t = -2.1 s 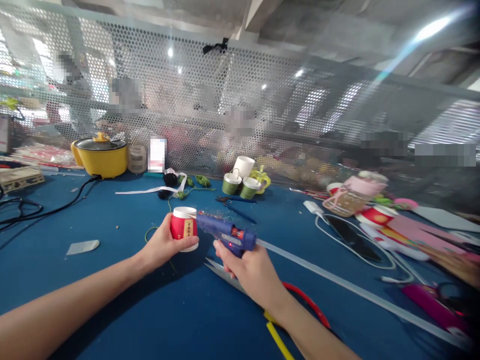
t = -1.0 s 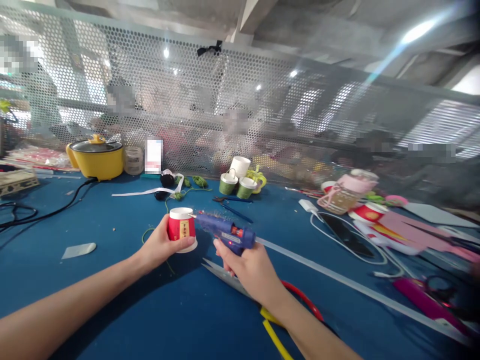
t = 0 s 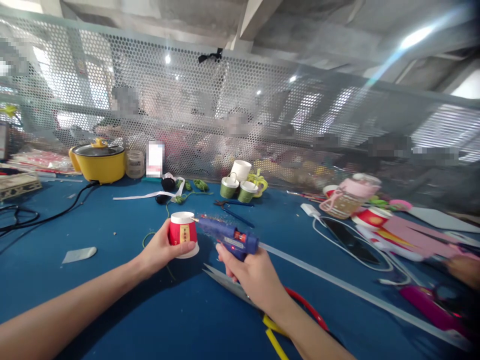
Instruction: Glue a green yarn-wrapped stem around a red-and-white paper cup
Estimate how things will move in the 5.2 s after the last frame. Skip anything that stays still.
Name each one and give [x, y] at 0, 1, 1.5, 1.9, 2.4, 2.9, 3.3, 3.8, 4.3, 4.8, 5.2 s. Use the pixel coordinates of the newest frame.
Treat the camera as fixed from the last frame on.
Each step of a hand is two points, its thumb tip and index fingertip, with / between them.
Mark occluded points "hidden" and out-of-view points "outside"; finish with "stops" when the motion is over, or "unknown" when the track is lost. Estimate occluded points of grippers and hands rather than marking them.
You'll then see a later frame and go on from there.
blue hot glue gun: [229, 235] [226, 237] [229, 234] [226, 236] [222, 238] [223, 237] [226, 236] [229, 231] [243, 214] [243, 222] [235, 230]
left hand: [196, 242]/[187, 222] [196, 241]/[188, 220] [195, 241]/[188, 223] [196, 242]/[188, 222] [196, 244]/[187, 222] [195, 243]/[187, 221] [195, 242]/[187, 222] [195, 242]/[187, 223] [192, 234]/[182, 218] [191, 239]/[184, 218] [184, 254]/[180, 223]
right hand: [218, 244]/[222, 261] [215, 247]/[216, 263] [218, 242]/[220, 259] [215, 248]/[219, 263] [211, 250]/[216, 266] [212, 250]/[215, 264] [216, 246]/[220, 263] [219, 243]/[220, 258] [230, 228]/[231, 231] [240, 226]/[242, 236] [238, 231]/[246, 243]

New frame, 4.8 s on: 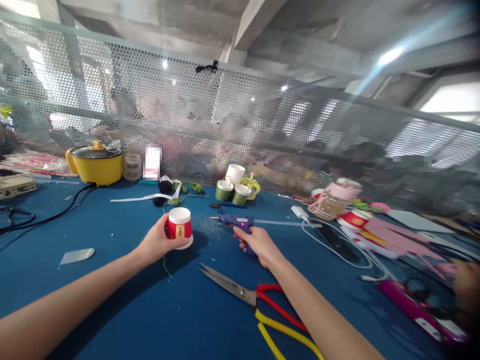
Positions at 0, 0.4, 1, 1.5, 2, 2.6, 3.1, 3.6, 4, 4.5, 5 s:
red-and-white paper cup: [179, 227] [182, 238] [181, 239] [181, 239] [181, 239] [181, 239] [181, 239] [181, 239] [181, 239] [183, 242] [190, 239]
blue hot glue gun: [237, 223] [229, 230] [237, 236] [237, 236] [237, 236] [237, 236] [237, 236] [237, 236] [237, 236] [237, 236] hidden
green yarn-wrapped stem: [164, 262] [164, 262] [162, 224] [168, 214] [185, 216] [182, 237] [181, 238] [182, 237] [182, 235] [185, 232] [194, 223]
left hand: [189, 239]/[181, 219] [181, 253]/[177, 223] [172, 262]/[170, 269] [164, 181]/[164, 179] [177, 215]/[174, 218] [175, 238]/[173, 241] [175, 235]/[173, 238] [176, 235]/[173, 237] [176, 234]/[173, 237] [177, 230]/[172, 236] [188, 218]/[180, 224]
right hand: [234, 227]/[236, 236] [232, 232]/[240, 243] [195, 238]/[186, 238] [169, 184]/[164, 184] [196, 214]/[198, 218] [196, 235]/[199, 241] [196, 235]/[200, 241] [196, 233]/[199, 240] [195, 232]/[199, 239] [198, 229]/[200, 235] [206, 221]/[208, 228]

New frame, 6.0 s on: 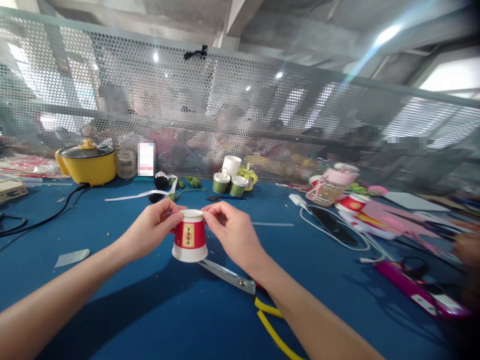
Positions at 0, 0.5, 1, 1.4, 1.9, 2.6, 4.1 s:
red-and-white paper cup: [191, 235] [191, 235] [191, 236] [190, 237] [184, 235] [177, 241] [168, 241]
green yarn-wrapped stem: [193, 217] [193, 218] [193, 217] [192, 218] [188, 215] [186, 220] [186, 232]
left hand: [186, 212]/[177, 220] [187, 213]/[178, 219] [186, 214]/[191, 211] [184, 214]/[191, 210] [179, 210]/[188, 209] [179, 211]/[189, 212] [174, 243]/[175, 228]
right hand: [206, 213]/[207, 220] [206, 214]/[208, 221] [205, 214]/[206, 221] [205, 214]/[206, 220] [206, 213]/[203, 212] [195, 220]/[192, 221] [237, 235]/[244, 235]

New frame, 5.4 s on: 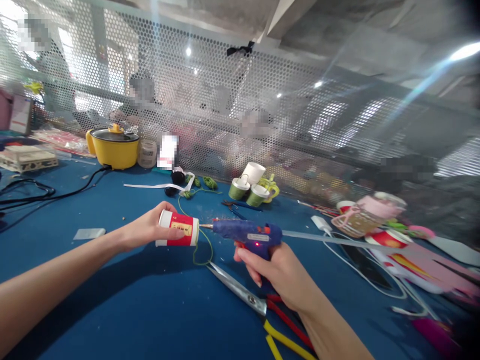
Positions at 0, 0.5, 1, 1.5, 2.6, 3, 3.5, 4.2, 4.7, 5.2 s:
left hand: [186, 230]/[177, 217] [187, 233]/[178, 219] [187, 232]/[179, 219] [188, 234]/[180, 219] [188, 237]/[180, 219] [187, 238]/[180, 220] [188, 235]/[180, 219] [188, 238]/[180, 220] stops
right hand: [237, 247]/[238, 255] [235, 244]/[247, 268] [236, 246]/[246, 269] [235, 243]/[241, 263] [236, 241]/[239, 258] [235, 244]/[238, 261] [236, 249]/[240, 264] [236, 243]/[239, 260] stops

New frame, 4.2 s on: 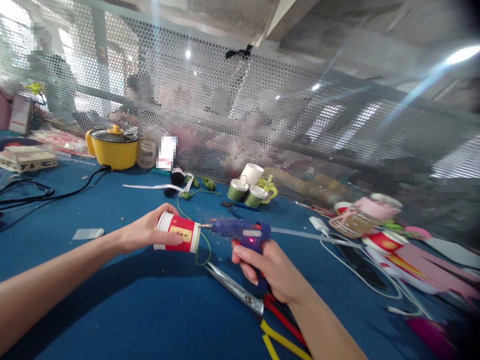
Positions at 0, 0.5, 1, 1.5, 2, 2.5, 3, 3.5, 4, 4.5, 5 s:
blue hot glue gun: [242, 231] [241, 229] [242, 229] [245, 235] [244, 233] [242, 232] [243, 231] [244, 233] [242, 235] [240, 217] [239, 223]
left hand: [187, 238]/[179, 220] [185, 241]/[178, 221] [185, 241]/[178, 222] [184, 242]/[177, 219] [184, 243]/[178, 220] [184, 244]/[178, 221] [184, 242]/[178, 220] [185, 241]/[178, 221] [185, 240]/[178, 221] [187, 234]/[181, 210] [187, 224]/[184, 223]
right hand: [233, 244]/[237, 261] [233, 244]/[235, 261] [234, 243]/[236, 260] [236, 250]/[241, 269] [236, 247]/[241, 265] [234, 247]/[236, 263] [234, 246]/[236, 262] [234, 248]/[236, 264] [233, 249]/[235, 264] [235, 228]/[238, 235] [240, 224]/[247, 240]

